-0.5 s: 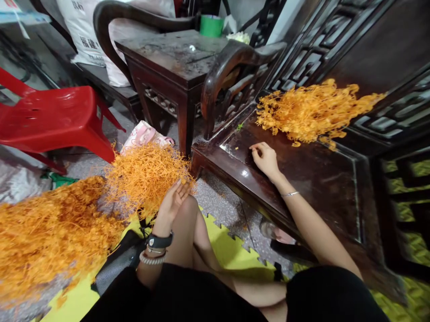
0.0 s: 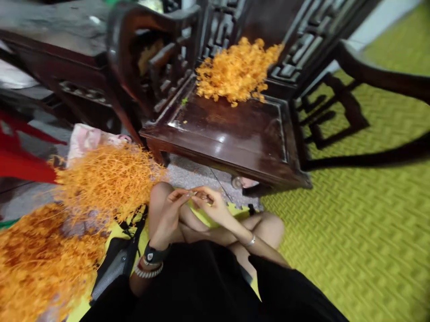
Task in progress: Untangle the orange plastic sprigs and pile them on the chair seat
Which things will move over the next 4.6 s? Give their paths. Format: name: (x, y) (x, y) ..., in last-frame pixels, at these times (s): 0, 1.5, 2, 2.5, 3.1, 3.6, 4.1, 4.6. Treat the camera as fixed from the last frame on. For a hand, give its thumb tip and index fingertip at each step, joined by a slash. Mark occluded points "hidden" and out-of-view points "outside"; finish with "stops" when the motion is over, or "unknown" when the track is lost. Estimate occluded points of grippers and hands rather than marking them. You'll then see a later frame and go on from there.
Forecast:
bunch of orange plastic sprigs: (235, 72) (235, 72) (235, 72) (213, 64) (217, 72) stops
small green plastic stem: (184, 102) (184, 102) (184, 102) (184, 102) (185, 104) (186, 108) (220, 196) (249, 212)
small orange plastic floret: (191, 193) (293, 202) (283, 126) stops
right hand: (193, 200)/(190, 196) (283, 214)/(287, 207) (252, 86)/(264, 85) (213, 71)/(217, 72) (187, 102)/(183, 103) (191, 96)/(188, 88) (235, 187)/(220, 173) (263, 200)/(250, 209)

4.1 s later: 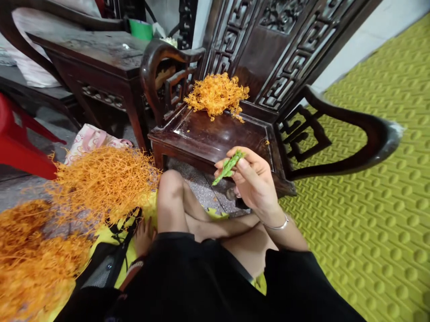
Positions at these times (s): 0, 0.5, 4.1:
small green plastic stem: (228, 167) (247, 183) (267, 158)
left hand: (153, 228)/(148, 217) (152, 228)/(148, 218) (155, 186)/(148, 186)
right hand: (239, 158)/(227, 154) (257, 173)/(248, 183) (268, 156)/(267, 162)

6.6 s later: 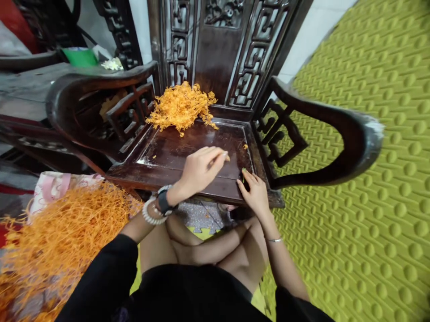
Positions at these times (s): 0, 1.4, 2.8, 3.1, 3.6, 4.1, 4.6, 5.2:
small green plastic stem: hidden (238, 182) (227, 190) (234, 194) (226, 194) (227, 195) (221, 187) (258, 169)
small orange plastic floret: (245, 147) (223, 170) (214, 182) (211, 185) (209, 194) (209, 194) (217, 181) (251, 161)
left hand: (231, 155)/(229, 155) (221, 172)/(225, 168) (211, 188)/(214, 179) (209, 190)/(217, 180) (211, 198)/(213, 190) (211, 198)/(213, 189) (224, 194)/(223, 170) (201, 189)/(200, 180)
right hand: (239, 179)/(240, 172) (232, 185)/(228, 176) (226, 194)/(224, 185) (233, 197)/(232, 192) (226, 198)/(222, 193) (225, 198)/(222, 195) (221, 189)/(221, 186) (254, 171)/(257, 166)

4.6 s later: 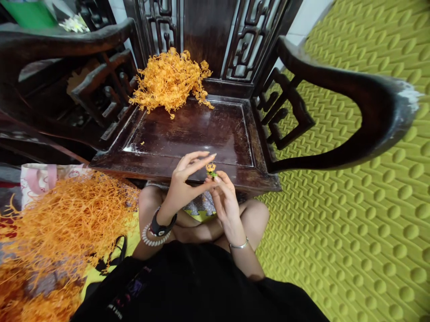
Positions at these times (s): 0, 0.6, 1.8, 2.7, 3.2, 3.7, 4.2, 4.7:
small green plastic stem: (213, 176) (257, 153) hidden (260, 157) stops
small orange plastic floret: (211, 167) (250, 143) hidden hidden hidden hidden (242, 113) (242, 113)
left hand: (217, 182)/(216, 156) (195, 176)/(194, 166) (223, 132)/(223, 126) (197, 109)/(200, 108) (241, 121)/(242, 121) (234, 121)/(239, 123) (188, 98)/(188, 69) (164, 83)/(158, 76)
right hand: (216, 176)/(215, 173) (252, 154)/(256, 149) (258, 156)/(258, 158) (210, 111)/(212, 106) (246, 84)/(241, 87) (228, 87)/(227, 93) (210, 95)/(215, 90) (185, 77)/(188, 84)

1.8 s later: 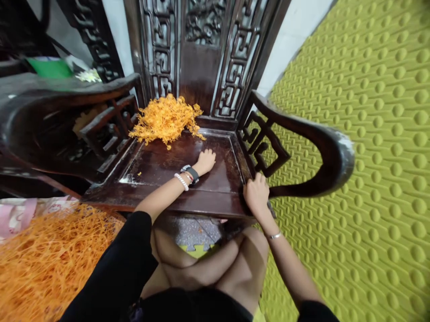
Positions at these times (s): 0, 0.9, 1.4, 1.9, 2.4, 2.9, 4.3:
bunch of orange plastic sprigs: (166, 120) (166, 120) (166, 120) (166, 120) (166, 120) (160, 112) (157, 114)
single orange plastic sprig: hidden hidden hidden hidden hidden (187, 120) (283, 54)
left hand: (214, 160)/(213, 155) (191, 141)/(193, 140) (228, 150)/(229, 150) (222, 150)/(226, 151) (181, 130)/(182, 108) (160, 117)/(155, 112) (152, 111)/(145, 110)
right hand: (247, 182)/(247, 184) (201, 141)/(202, 136) (230, 121)/(226, 123) (216, 123)/(215, 127) (200, 128)/(204, 124) (179, 114)/(182, 120) (323, 27)/(323, 39)

